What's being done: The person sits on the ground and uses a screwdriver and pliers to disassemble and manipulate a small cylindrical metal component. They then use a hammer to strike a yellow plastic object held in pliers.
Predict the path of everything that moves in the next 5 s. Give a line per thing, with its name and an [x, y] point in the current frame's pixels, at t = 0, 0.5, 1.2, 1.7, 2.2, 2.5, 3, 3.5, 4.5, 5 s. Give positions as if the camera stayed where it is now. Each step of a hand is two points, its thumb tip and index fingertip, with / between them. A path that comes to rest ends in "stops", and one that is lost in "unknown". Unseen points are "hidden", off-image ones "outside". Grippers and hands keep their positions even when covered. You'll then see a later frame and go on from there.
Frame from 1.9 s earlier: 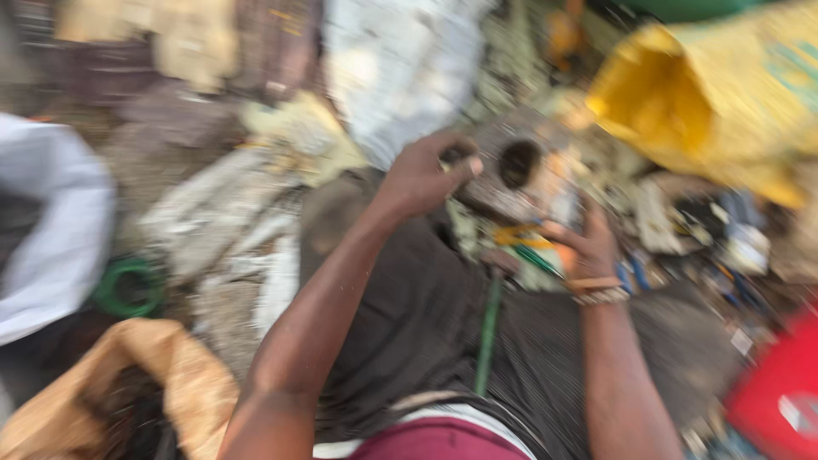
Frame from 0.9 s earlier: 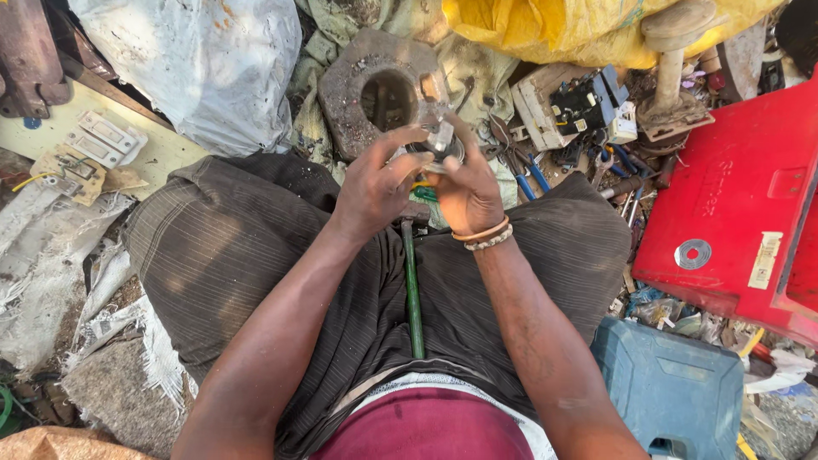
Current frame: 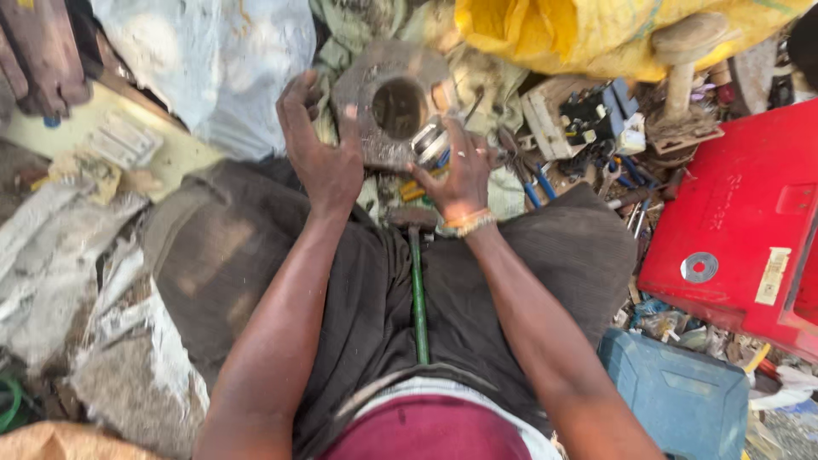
round metal component: [431, 143] [432, 145] [431, 140] [421, 157] [395, 155] [316, 137] [333, 129] [350, 137] [352, 132] [333, 135]
blue-handled screwdriver: [463, 125] [463, 125] [463, 125] [463, 125] [463, 125] [463, 125] [464, 131] [475, 167] [368, 201] [346, 207]
left hand: [349, 113]/[313, 78] [331, 111]/[298, 79] [328, 102]/[297, 74] [373, 118]/[403, 129] [357, 120]/[411, 122] [275, 111]/[332, 103] [287, 100]/[349, 91] [295, 93]/[369, 98] [319, 102]/[361, 98] [299, 107]/[336, 105]
right hand: [413, 164]/[462, 116] [419, 164]/[463, 116] [414, 163]/[457, 115] [418, 195]/[442, 125] [389, 193]/[417, 136] [472, 151]/[480, 132] [442, 151]/[458, 130] [475, 156]/[467, 145] [384, 210]/[394, 179] [373, 197]/[363, 207]

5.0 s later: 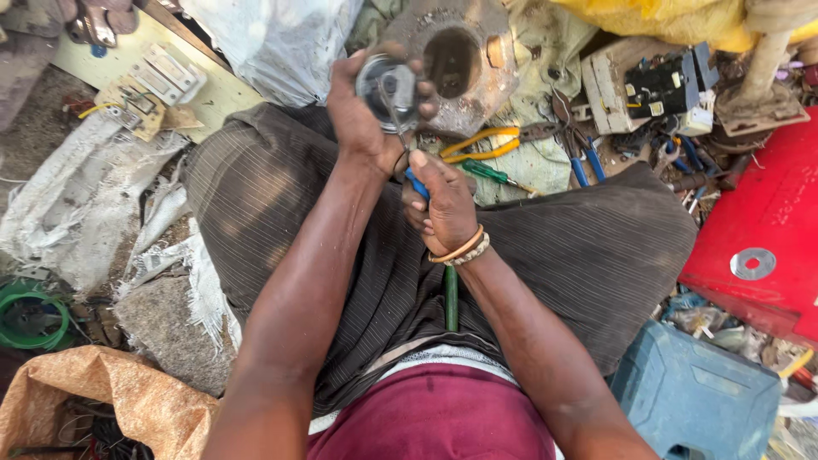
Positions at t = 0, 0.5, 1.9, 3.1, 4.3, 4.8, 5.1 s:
round metal component: [389, 88] [399, 89] [396, 107] [378, 97] [383, 95] [386, 100] [377, 96]
blue-handled screwdriver: [408, 160] [462, 141] [452, 158] hidden [411, 175] [385, 164] [385, 161]
left hand: [357, 54]/[395, 55] [367, 56]/[404, 57] [374, 63]/[396, 72] [336, 54]/[380, 60] [350, 55]/[386, 55] [359, 50]/[387, 57] [350, 53]/[376, 60]
right hand: [423, 158]/[411, 168] [428, 169]/[443, 146] [422, 170]/[430, 163] [567, 197]/[574, 179] [425, 179]/[435, 152] [400, 169]/[407, 152] [408, 163]/[397, 172]

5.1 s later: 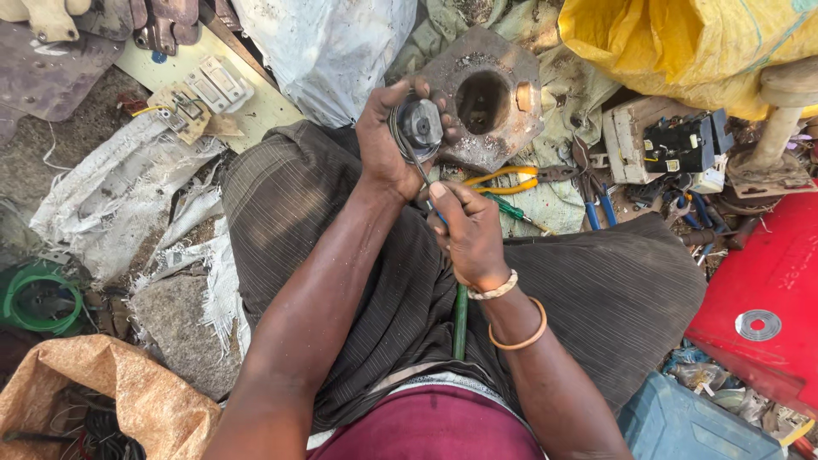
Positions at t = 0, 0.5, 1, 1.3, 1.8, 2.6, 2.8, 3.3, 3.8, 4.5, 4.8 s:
round metal component: [417, 126] [412, 125] [414, 128] [416, 123] [459, 163] [439, 117] [411, 95] [398, 112] [467, 145] [451, 129] [450, 110]
blue-handled screwdriver: [428, 188] [430, 186] [418, 201] [452, 200] [509, 157] [296, 191] [322, 196] [526, 198] [595, 243] stops
left hand: [397, 85]/[420, 93] [394, 89]/[417, 88] [394, 92]/[422, 85] [400, 91]/[423, 79] [455, 124]/[471, 131] [394, 104]/[404, 108] [364, 94]/[393, 80] [372, 78]/[412, 63] [443, 112]/[482, 97] [296, 84]/[338, 52] [403, 80]/[421, 79]
right hand: [437, 191]/[425, 198] [436, 202]/[435, 206] [430, 193]/[423, 209] [442, 209]/[460, 193] [487, 160]/[498, 149] [323, 126]/[326, 114] [342, 174]/[341, 155] [542, 176]/[564, 164] [496, 150]/[480, 134] [491, 131]/[473, 109] [466, 142]/[477, 110]

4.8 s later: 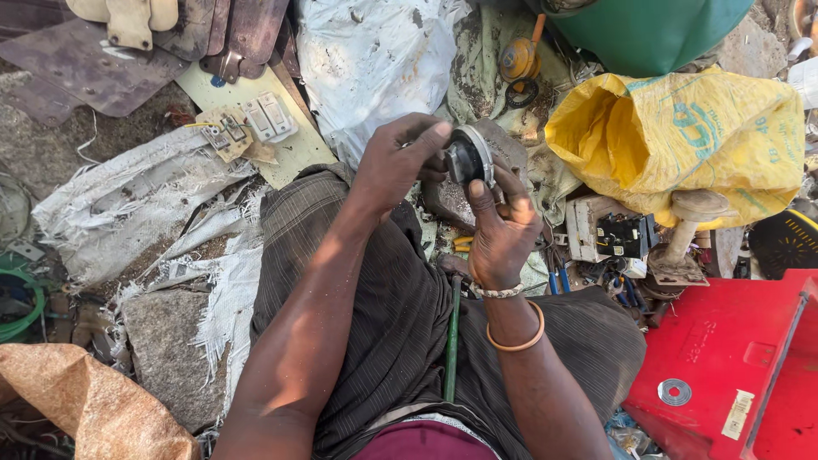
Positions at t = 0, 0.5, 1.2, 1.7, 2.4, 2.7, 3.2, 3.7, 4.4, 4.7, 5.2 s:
round metal component: [469, 158] [473, 177] hidden hidden hidden hidden hidden hidden hidden hidden hidden
green-handled hammer: [452, 322] [452, 322] [452, 322] [452, 322] [452, 322] [452, 322] [452, 322] [452, 322] [452, 322] [452, 322] [447, 343]
yellow plastic fitting with orange stem: [519, 57] [519, 57] [519, 57] [519, 57] [519, 57] [519, 57] [519, 57] [513, 82] [536, 269] [513, 306] [491, 230]
left hand: [441, 125]/[449, 130] [466, 195]/[462, 160] [235, 112]/[248, 102] [262, 94]/[281, 88] [413, 144]/[408, 140] [485, 135]/[478, 123] [484, 72]/[468, 76] [514, 71]/[502, 57] [517, 216]/[522, 230] [503, 303]/[499, 252] [481, 260]/[478, 209]
right hand: [478, 187]/[489, 164] [472, 196]/[485, 156] outside [504, 263]/[494, 251] [530, 325]/[517, 301] [531, 275]/[522, 262] [520, 262]/[511, 253] [519, 253]/[508, 246] [523, 303]/[541, 260] [506, 304]/[490, 290] [452, 306]/[454, 299]

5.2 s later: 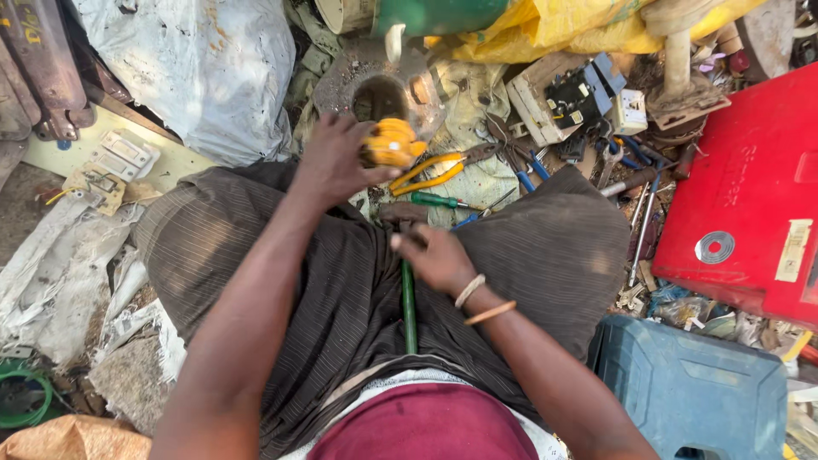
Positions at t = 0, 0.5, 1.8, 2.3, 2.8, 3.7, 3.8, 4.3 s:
green-handled hammer: [408, 275] [413, 265] [421, 185] [435, 182] [425, 168] [415, 185] [419, 161] [497, 129]
yellow plastic fitting with orange stem: [389, 143] [417, 133] [392, 154] [393, 145] [392, 153] [385, 144] [385, 136] [384, 144]
left hand: [400, 179]/[374, 126] [400, 167]/[398, 125] [365, 174]/[351, 161] [357, 167]/[351, 161] [355, 169]/[352, 162] [359, 168]/[358, 149] [356, 168]/[358, 147] [350, 166]/[356, 146]
right hand: [388, 239]/[399, 229] [400, 243]/[410, 227] [409, 194]/[416, 190] [422, 199]/[427, 226] [419, 179]/[428, 206] [398, 195]/[410, 217] [417, 208]/[424, 221] [483, 179]/[468, 197]

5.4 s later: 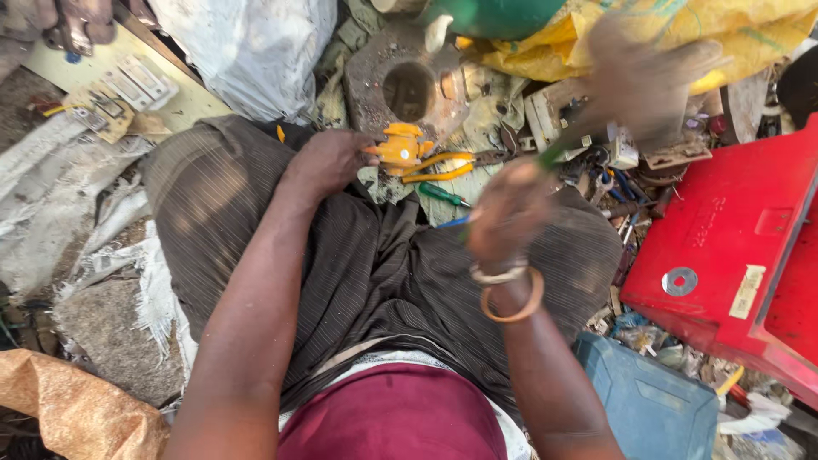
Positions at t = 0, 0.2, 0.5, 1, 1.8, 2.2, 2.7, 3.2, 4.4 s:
green-handled hammer: [562, 147] [452, 171] [496, 144] [443, 160] [623, 118] [595, 113] [631, 111] [537, 126] [421, 259]
yellow plastic fitting with orange stem: [400, 148] [397, 143] [401, 140] [403, 144] [399, 144] [402, 148] [399, 140] [402, 145] [420, 157]
left hand: [371, 159]/[372, 147] [373, 151]/[378, 132] [374, 150]/[379, 136] [372, 152]/[378, 137] [369, 157]/[369, 146] [374, 162]/[374, 147] [370, 154]/[373, 141] [372, 162]/[377, 149] [418, 183]/[406, 131]
right hand: [504, 177]/[494, 174] [447, 188]/[443, 203] [462, 172]/[455, 187] [466, 172]/[455, 185] [541, 156]/[516, 175] [537, 168]/[517, 174] [557, 164]/[528, 177] [510, 173]/[498, 192] [430, 170]/[427, 160]

